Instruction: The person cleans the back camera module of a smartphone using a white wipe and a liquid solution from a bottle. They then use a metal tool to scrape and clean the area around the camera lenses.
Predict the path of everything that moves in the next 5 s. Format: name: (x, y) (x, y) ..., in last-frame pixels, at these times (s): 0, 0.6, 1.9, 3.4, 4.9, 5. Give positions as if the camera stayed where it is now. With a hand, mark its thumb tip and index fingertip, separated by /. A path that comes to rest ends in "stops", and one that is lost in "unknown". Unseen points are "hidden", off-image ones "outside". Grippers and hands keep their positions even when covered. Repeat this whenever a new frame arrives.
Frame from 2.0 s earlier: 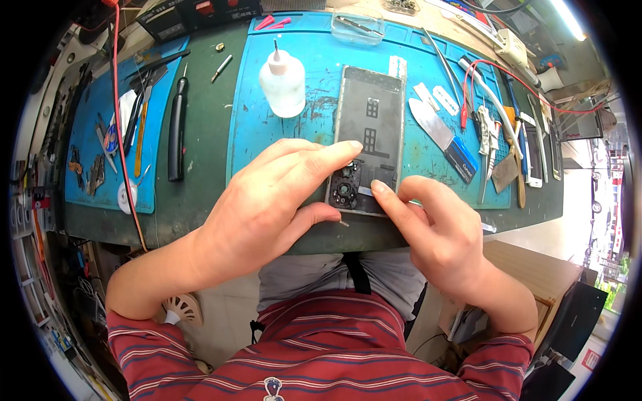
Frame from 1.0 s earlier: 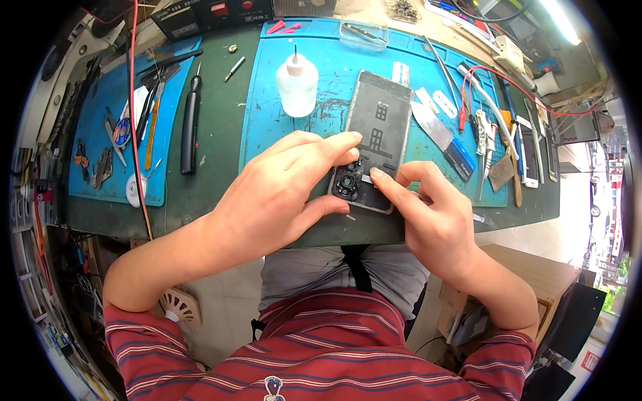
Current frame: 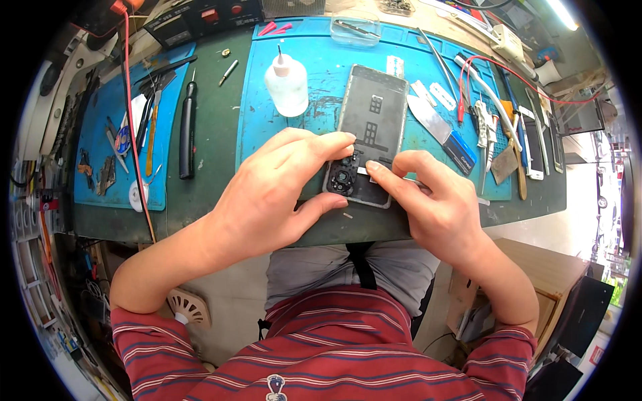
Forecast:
dark grey smartphone back cover: (370, 134) (373, 136) (409, 168) (475, 168) (373, 157) (373, 157)
metal scraper blade tool: (363, 171) (363, 176) (414, 164) (468, 154) (369, 205) (369, 205)
left hand: (334, 201)/(358, 138) (336, 202)/(360, 138) (352, 159)/(390, 121) (383, 132)/(425, 105) (318, 226)/(338, 170) (318, 227)/(338, 171)
right hand: (402, 191)/(376, 167) (403, 191)/(374, 169) (448, 175)/(418, 157) (498, 181)/(469, 152) (412, 224)/(382, 199) (412, 225)/(382, 200)

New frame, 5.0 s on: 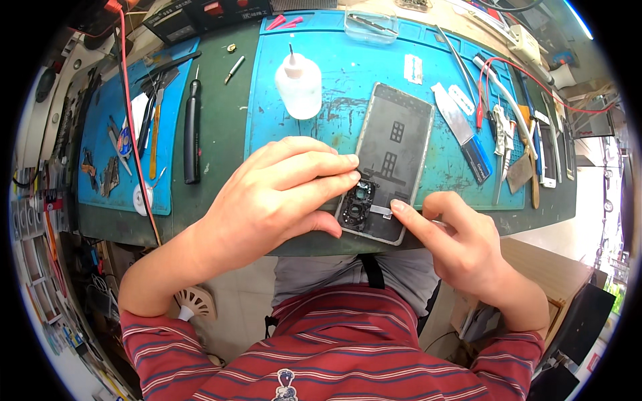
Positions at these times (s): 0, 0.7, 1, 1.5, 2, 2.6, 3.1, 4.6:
dark grey smartphone back cover: (389, 162) (388, 163) (390, 162) (389, 163) (392, 164) (385, 149) (388, 150) (396, 130)
metal scraper blade tool: (382, 211) (381, 209) (383, 209) (380, 208) (376, 205) (389, 206) (387, 196) (384, 211)
left hand: (330, 233)/(352, 177) (328, 230)/(350, 175) (328, 231)/(353, 175) (325, 228)/(353, 176) (321, 228)/(362, 186) (337, 223)/(371, 186) (337, 224)/(374, 189) (336, 217)/(375, 190)
right hand: (425, 232)/(396, 207) (427, 231)/(398, 204) (429, 229)/(397, 205) (436, 227)/(395, 205) (429, 227)/(394, 204) (433, 226)/(411, 202) (436, 216)/(406, 194) (431, 222)/(406, 205)

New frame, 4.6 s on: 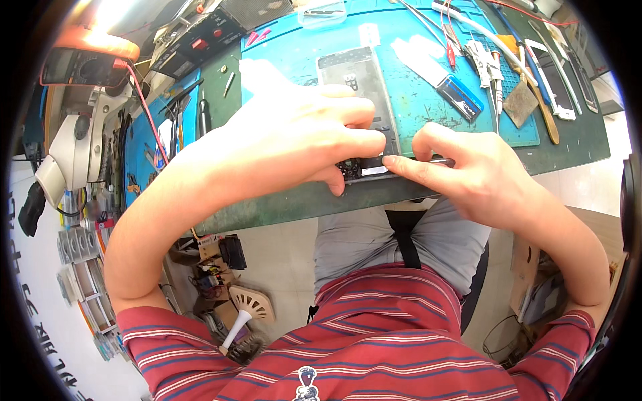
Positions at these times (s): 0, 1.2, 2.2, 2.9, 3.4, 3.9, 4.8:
dark grey smartphone back cover: (364, 92) (369, 89) (371, 86) (370, 85) (373, 84) (357, 111) (359, 107)
metal scraper blade tool: (376, 170) (371, 178) (369, 171) (366, 172) (368, 171) (365, 171) (363, 169)
left hand: (332, 184)/(358, 150) (334, 179)/(355, 152) (339, 176)/(358, 153) (334, 173)/(352, 153) (337, 169)/(357, 152) (326, 185)/(358, 138) (332, 179)/(363, 123)
right hand: (432, 176)/(394, 160) (426, 216)/(386, 179) (418, 197)/(380, 168) (420, 205)/(375, 171) (415, 194)/(380, 171) (417, 202)/(375, 167) (399, 199)/(373, 167)

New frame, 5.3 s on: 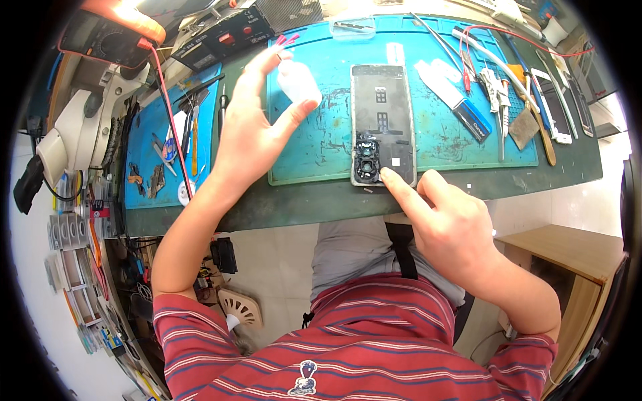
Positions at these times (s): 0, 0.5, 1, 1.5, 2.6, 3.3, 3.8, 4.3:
white plastic squeeze bottle: (299, 84) (320, 162) (331, 165) (329, 161) (329, 154) (335, 164) (276, 62) (289, 63)
left hand: (308, 104)/(282, 54) (291, 162)/(323, 136) (311, 164)/(335, 143) (305, 159)/(331, 139) (309, 152)/(335, 129) (312, 159)/(339, 141) (285, 71)/(271, 47) (303, 129)/(302, 92)

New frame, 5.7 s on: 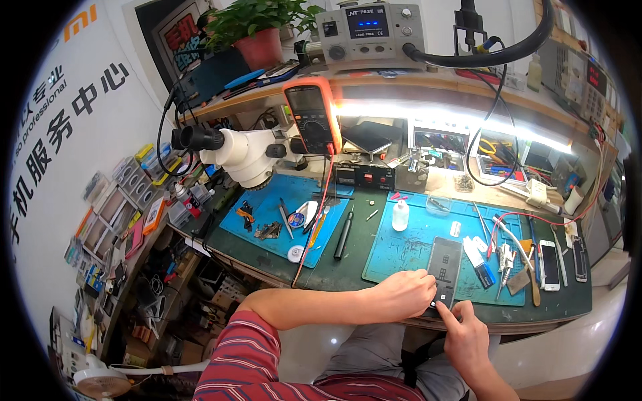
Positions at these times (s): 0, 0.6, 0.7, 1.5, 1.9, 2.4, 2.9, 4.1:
left hand: (420, 302)/(424, 292) (414, 301)/(433, 277) (415, 302)/(435, 278) (410, 301)/(435, 282) (409, 301)/(435, 283) (405, 299)/(433, 285) (405, 295)/(434, 284) (400, 293)/(430, 284)
right hand: (451, 327)/(440, 305) (439, 321)/(433, 301) (440, 321)/(434, 302) (439, 324)/(432, 301) (443, 330)/(433, 302) (440, 329)/(433, 306) (435, 322)/(433, 301) (438, 322)/(431, 301)

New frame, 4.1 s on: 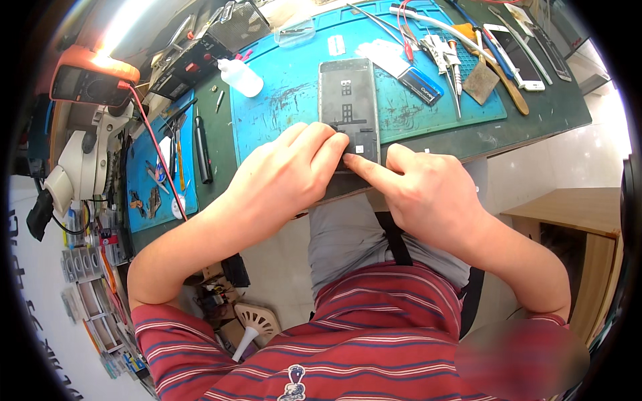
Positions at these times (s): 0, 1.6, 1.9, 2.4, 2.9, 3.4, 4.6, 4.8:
metal scraper blade tool: (346, 162) (342, 161) (343, 160) (349, 149) (345, 146) stops
left hand: (309, 173)/(340, 140) (303, 167)/(337, 137) (303, 168)/(334, 137) (305, 167)/(336, 135) (310, 166)/(335, 130) (313, 168)/(339, 121) (305, 166)/(336, 131) (304, 163)/(336, 132)
right hand: (387, 186)/(359, 160) (382, 184)/(350, 156) (378, 188)/(356, 159) (392, 183)/(362, 147) (387, 168)/(360, 141) (394, 166)/(361, 142) (389, 157)/(359, 141) (391, 159)/(358, 141)

